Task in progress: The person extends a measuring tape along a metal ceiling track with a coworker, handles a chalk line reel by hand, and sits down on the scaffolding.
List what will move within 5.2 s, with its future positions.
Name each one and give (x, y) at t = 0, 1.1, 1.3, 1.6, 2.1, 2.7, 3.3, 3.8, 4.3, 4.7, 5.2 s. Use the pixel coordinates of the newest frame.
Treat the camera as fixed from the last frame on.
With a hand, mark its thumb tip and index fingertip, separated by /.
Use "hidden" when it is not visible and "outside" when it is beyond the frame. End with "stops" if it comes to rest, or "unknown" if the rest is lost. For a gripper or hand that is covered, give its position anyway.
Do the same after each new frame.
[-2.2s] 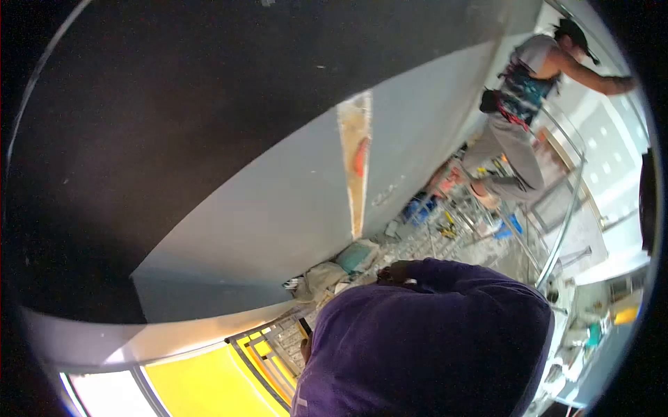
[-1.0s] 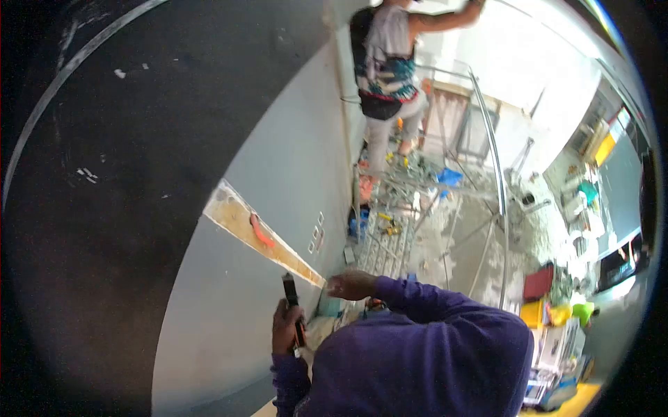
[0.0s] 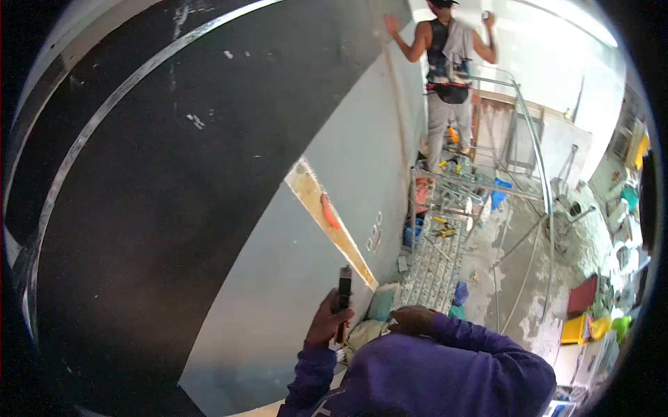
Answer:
black chalk line reel with orange spool: (343, 297) (362, 234) (380, 200) (392, 180) (386, 168) (318, 194) (328, 191) (323, 187) (232, 315) (185, 416) outside
left hand: (354, 311)/(350, 295) (377, 250)/(356, 233) (388, 217)/(370, 197) (394, 195)/(382, 173) (393, 182)/(370, 165) (329, 211)/(302, 180) (341, 210)/(308, 182) (330, 211)/(298, 189) (253, 337)/(208, 329) outside outside
right hand: (391, 329)/(393, 319) (398, 215)/(385, 210) (404, 177)/(395, 177) (411, 162)/(407, 163) (403, 141)/(401, 138) (426, 63)/(426, 58) (425, 58)/(426, 53) (400, 127)/(395, 123) (348, 232)/(342, 225) (291, 304)/(286, 295) (277, 367)/(272, 357)

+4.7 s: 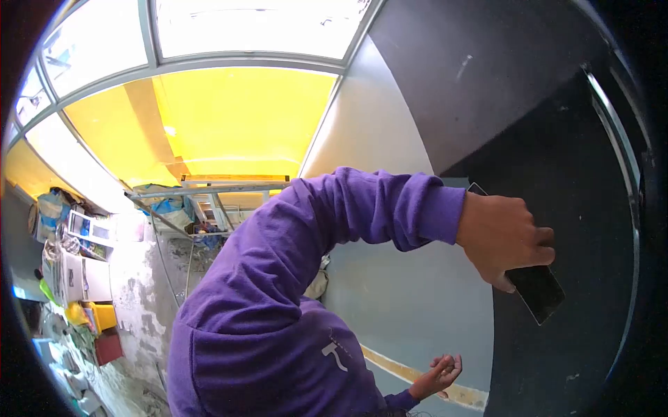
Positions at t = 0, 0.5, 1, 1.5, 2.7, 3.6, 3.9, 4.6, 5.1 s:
black chalk line reel with orange spool: (532, 286) (523, 229) (536, 289) (548, 308) (552, 279) (562, 265) (554, 214) (593, 248) (603, 245)
left hand: (506, 284)/(535, 254) (487, 223)/(546, 208) (510, 284)/(562, 280) (539, 335)/(566, 309) (580, 293)/(584, 271) (603, 278)/(604, 260) (602, 244)/(600, 221) (633, 189)/(635, 231) unknown
right hand: (452, 357)/(454, 354) (439, 314)/(443, 313) (540, 297)/(544, 281) (541, 295)/(552, 289) (558, 267)/(578, 285) (568, 255)/(582, 267) (554, 254)/(576, 263) (578, 314)/(601, 321) (565, 322)/(587, 327)

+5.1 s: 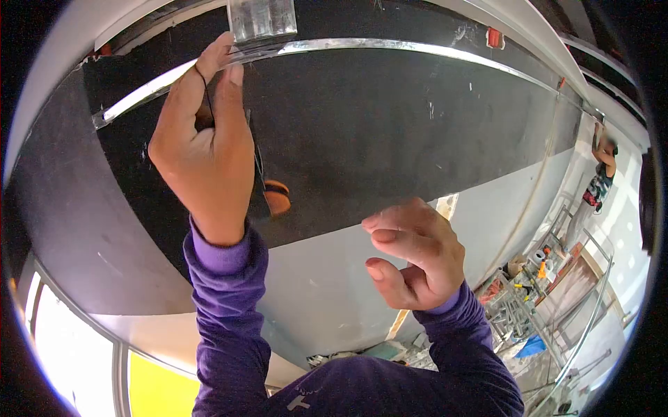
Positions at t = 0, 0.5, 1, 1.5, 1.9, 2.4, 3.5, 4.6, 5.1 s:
black chalk line reel with orange spool: (262, 193) (245, 150) (215, 157) (192, 191) (216, 176) (231, 151) (263, 120) (243, 135) (232, 159)
left hand: (236, 73)/(222, 41) (238, 45)/(219, 47) (252, 43)/(224, 37) (252, 45)/(199, 60) (280, 58)/(207, 68) (267, 53)/(200, 77) (242, 55)/(228, 54) (233, 49)/(227, 41) (251, 48)/(240, 25)
right hand: (358, 260)/(372, 238) (353, 246)/(364, 225) (353, 278)/(357, 258) (356, 343)/(365, 322) (362, 344)/(374, 326) (378, 312)/(385, 295) (390, 294)/(396, 278) (394, 367)/(393, 366) (384, 397)/(387, 393)

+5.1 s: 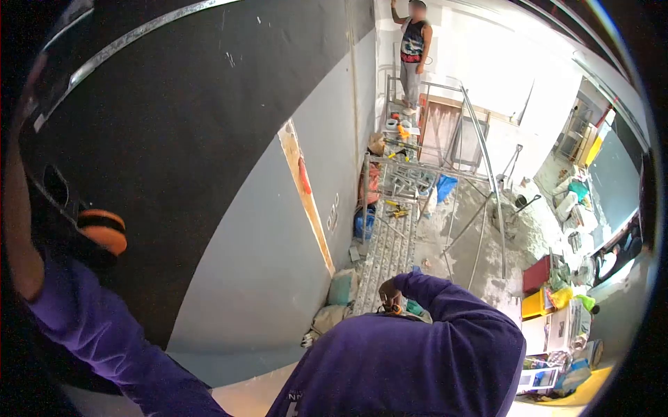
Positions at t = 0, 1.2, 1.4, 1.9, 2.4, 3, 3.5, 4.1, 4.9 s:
black chalk line reel with orange spool: (73, 224) (128, 348) (139, 361) (131, 336) (108, 326) (83, 302) (61, 275) (70, 273) (74, 289)
yellow tape measure: (392, 306) outside outside (264, 210) (398, 197) (458, 137) (471, 123) (405, 107) (402, 105)

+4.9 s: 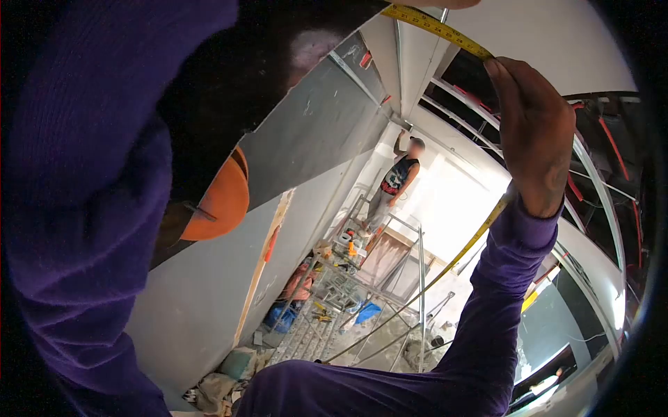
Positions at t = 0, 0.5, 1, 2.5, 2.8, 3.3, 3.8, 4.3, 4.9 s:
black chalk line reel with orange spool: (224, 125) (246, 128) (276, 111) (301, 153) (267, 160) (254, 147) (359, 193) (316, 219) (303, 207)
yellow tape measure: (499, 208) (504, 223) (565, 218) (547, 262) (559, 264) (556, 265) (528, 288) (515, 308) (523, 309)
left hand: (305, 12)/(212, 34) (365, 17)/(287, 13) outside (475, 5)/outside (474, 9)/outside (457, 16)/outside (495, 33)/outside (489, 42)/outside (480, 35)/outside
right hand: (495, 69)/(494, 64) (497, 122)/(493, 113) (569, 231)/(563, 227) (574, 175)/(567, 165) (581, 189)/(574, 177) (569, 196)/(562, 180) (570, 188)/(558, 181) (575, 198)/(567, 186) (582, 201)/(571, 189)

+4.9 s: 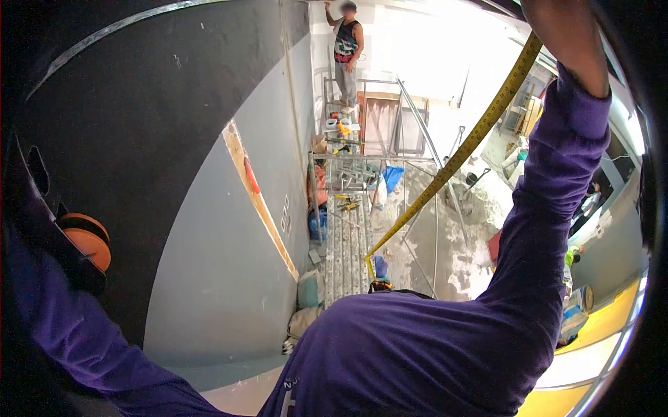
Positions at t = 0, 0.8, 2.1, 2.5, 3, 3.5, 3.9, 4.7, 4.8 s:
black chalk line reel with orange spool: (61, 229) (69, 230) (40, 208) (54, 175) (56, 166) (61, 159) (74, 150) (62, 173) (62, 173)
yellow tape measure: (475, 136) (463, 139) (468, 41) (442, 45) (288, 74) (308, 36) (292, 27) (211, 50) (214, 56)

